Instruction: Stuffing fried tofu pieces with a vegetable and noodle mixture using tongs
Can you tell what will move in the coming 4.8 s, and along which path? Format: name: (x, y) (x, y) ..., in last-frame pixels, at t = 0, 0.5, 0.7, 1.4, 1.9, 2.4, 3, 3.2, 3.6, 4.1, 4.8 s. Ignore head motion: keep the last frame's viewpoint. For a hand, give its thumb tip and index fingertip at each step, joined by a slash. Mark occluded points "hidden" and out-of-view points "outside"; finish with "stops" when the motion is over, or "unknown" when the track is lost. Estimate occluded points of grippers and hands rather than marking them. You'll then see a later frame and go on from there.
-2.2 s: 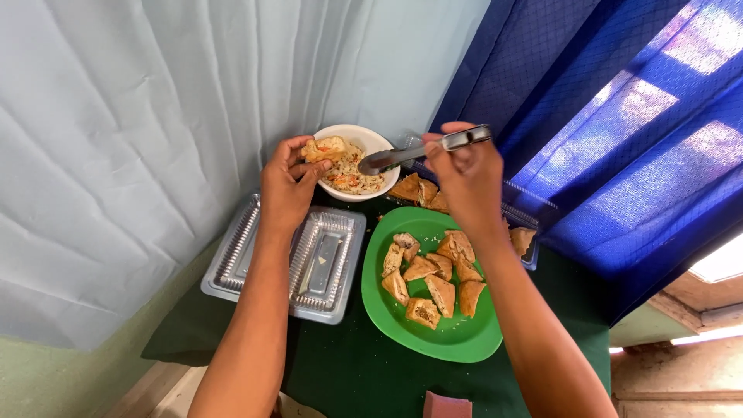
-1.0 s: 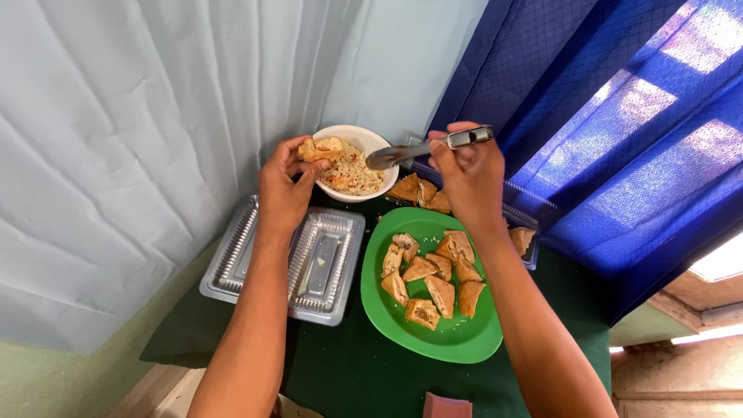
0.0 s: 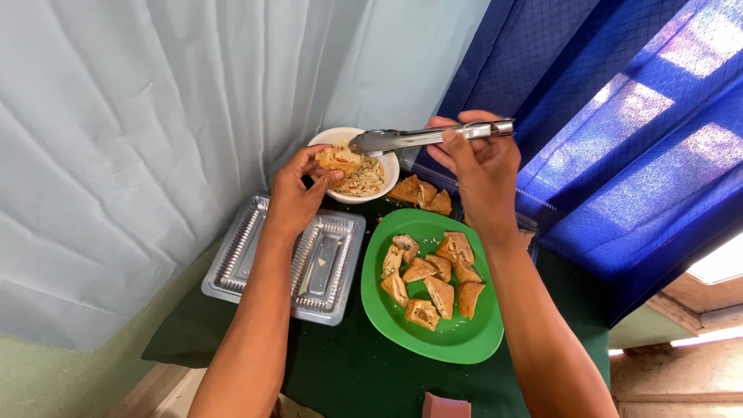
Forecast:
metal tongs: (430, 136) (420, 144) (428, 133) (413, 154) (425, 137) (420, 144) (423, 134) (421, 153) (414, 156) (428, 134) (422, 139)
left hand: (346, 174)/(333, 148) (346, 173)/(334, 147) (338, 167)/(322, 143) (335, 164)/(317, 141) (345, 173)/(332, 148) (343, 173)/(333, 147) (339, 168)/(325, 142) (337, 166)/(321, 141) (337, 167)/(322, 142) (346, 172)/(333, 147) (343, 173)/(335, 146)
right hand: (445, 131)/(462, 116) (435, 138)/(450, 121) (444, 129)/(461, 115) (418, 150)/(433, 135) (444, 131)/(460, 115) (434, 138)/(449, 121) (439, 129)/(455, 113) (427, 150)/(443, 134) (416, 155)/(430, 136) (449, 126)/(464, 113) (436, 134)/(453, 116)

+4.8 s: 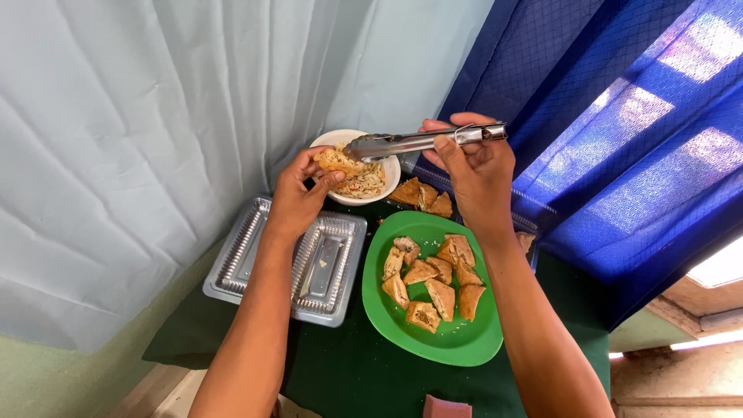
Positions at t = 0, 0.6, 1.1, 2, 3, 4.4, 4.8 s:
metal tongs: (424, 140) (420, 143) (415, 147) (403, 164) (425, 139) (417, 155) (432, 146)
fried tofu piece: (337, 163) (339, 162) (338, 161) (323, 152) (334, 161) stops
left hand: (345, 174)/(336, 147) (344, 177)/(334, 145) (344, 175)/(335, 144) (332, 163)/(315, 135) (346, 173)/(330, 145) (340, 172)/(326, 145) (338, 175)/(325, 148)
right hand: (437, 136)/(455, 118) (444, 133)/(455, 127) (436, 136)/(450, 129) (405, 164)/(419, 149) (450, 130)/(465, 118) (424, 152)/(439, 143) (457, 143)/(467, 135)

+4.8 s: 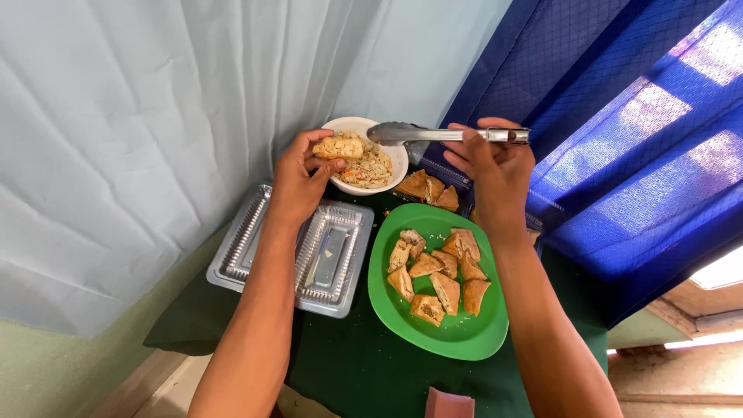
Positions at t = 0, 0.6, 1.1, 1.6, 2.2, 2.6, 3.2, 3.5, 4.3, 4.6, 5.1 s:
metal tongs: (446, 135) (418, 143) (427, 143) (437, 144) (424, 145) (398, 150) (410, 138) (419, 141) (425, 147) (422, 147) (449, 130)
fried tofu piece: (338, 147) (345, 150) (343, 150) (333, 138) (333, 137) (332, 138) (331, 136) (329, 135) (330, 137) (331, 137) (338, 142)
left hand: (346, 162)/(333, 133) (354, 169)/(344, 132) (352, 167)/(342, 134) (342, 150)/(327, 121) (339, 148)/(325, 119) (338, 148)/(324, 119) (338, 147)/(322, 119) (338, 146)/(321, 120) (340, 145)/(321, 122) (341, 146)/(323, 122) (347, 153)/(333, 126)
right hand: (471, 132)/(482, 124) (439, 136)/(451, 128) (444, 136)/(456, 125) (449, 139)/(467, 132) (432, 135)/(446, 129) (405, 145)/(417, 136) (422, 137)/(435, 128) (433, 137)/(442, 125) (431, 146)/(443, 133) (432, 143)/(444, 132) (474, 122)/(484, 114)

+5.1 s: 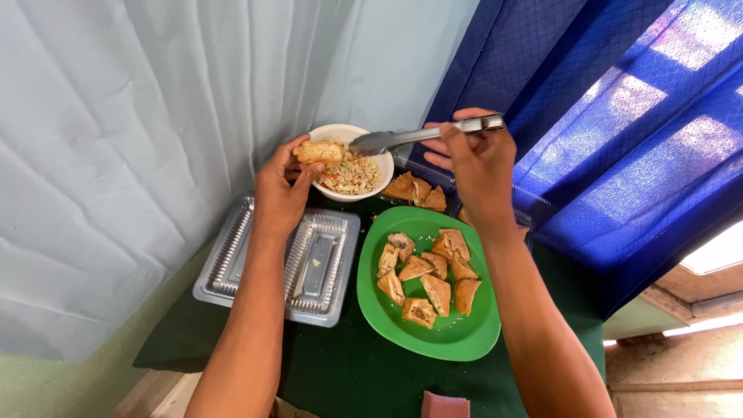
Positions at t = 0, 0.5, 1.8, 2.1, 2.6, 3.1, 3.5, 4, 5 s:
metal tongs: (425, 134) (409, 149) (411, 133) (412, 137) (401, 141) (399, 143) (401, 148) (393, 151) (416, 151)
right hand: (447, 125)/(458, 116) (423, 141)/(434, 131) (433, 129)/(446, 109) (437, 129)/(448, 115) (431, 131)/(439, 126) (427, 131)/(436, 128) (428, 136)/(438, 135) (421, 139)/(429, 138) (428, 144)/(444, 136)

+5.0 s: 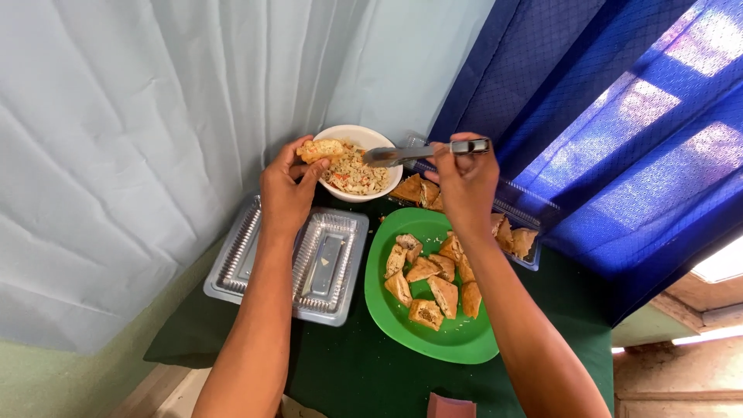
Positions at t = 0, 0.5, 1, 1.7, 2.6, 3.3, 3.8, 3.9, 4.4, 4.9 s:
metal tongs: (425, 151) (407, 155) (438, 131) (423, 133) (418, 138) (433, 138) (423, 140) (414, 145) (412, 147) (431, 139)
fried tofu piece: (320, 150) (320, 147) (324, 151) (327, 151) (329, 155) (328, 154) (334, 157) (332, 158) (334, 162) (324, 150)
left hand: (328, 162)/(312, 137) (330, 159)/(312, 136) (333, 163)/(317, 137) (336, 164)/(320, 137) (340, 169)/(323, 139) (338, 168)/(324, 139) (343, 172)/(328, 142) (345, 174)/(331, 143) (344, 176)/(331, 147) (333, 161)/(317, 136)
right hand: (438, 145)/(454, 136) (417, 149)/(429, 140) (465, 124)/(479, 117) (450, 126)/(464, 117) (441, 127)/(453, 120) (462, 126)/(473, 121) (456, 128)/(464, 125) (446, 136)/(453, 133) (445, 136)/(449, 139) (466, 130)/(467, 138)

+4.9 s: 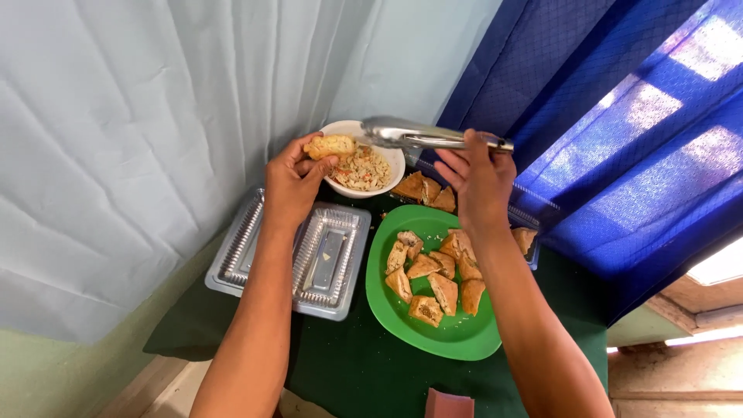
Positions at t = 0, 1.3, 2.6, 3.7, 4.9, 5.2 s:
metal tongs: (437, 137) (397, 198) stops
fried tofu piece: (330, 146) (327, 226) (369, 255) (367, 263) (363, 267) (364, 271)
left hand: (339, 157)/(323, 131) (341, 240)/(316, 207) (377, 270)/(371, 235) (374, 281)/(369, 245) (368, 272)/(369, 259) (367, 275)/(368, 261)
right hand: (472, 130)/(472, 137) (381, 271)/(376, 267) (390, 275)/(386, 250) (389, 279)/(375, 253) (378, 288)/(382, 253) (376, 288)/(379, 254)

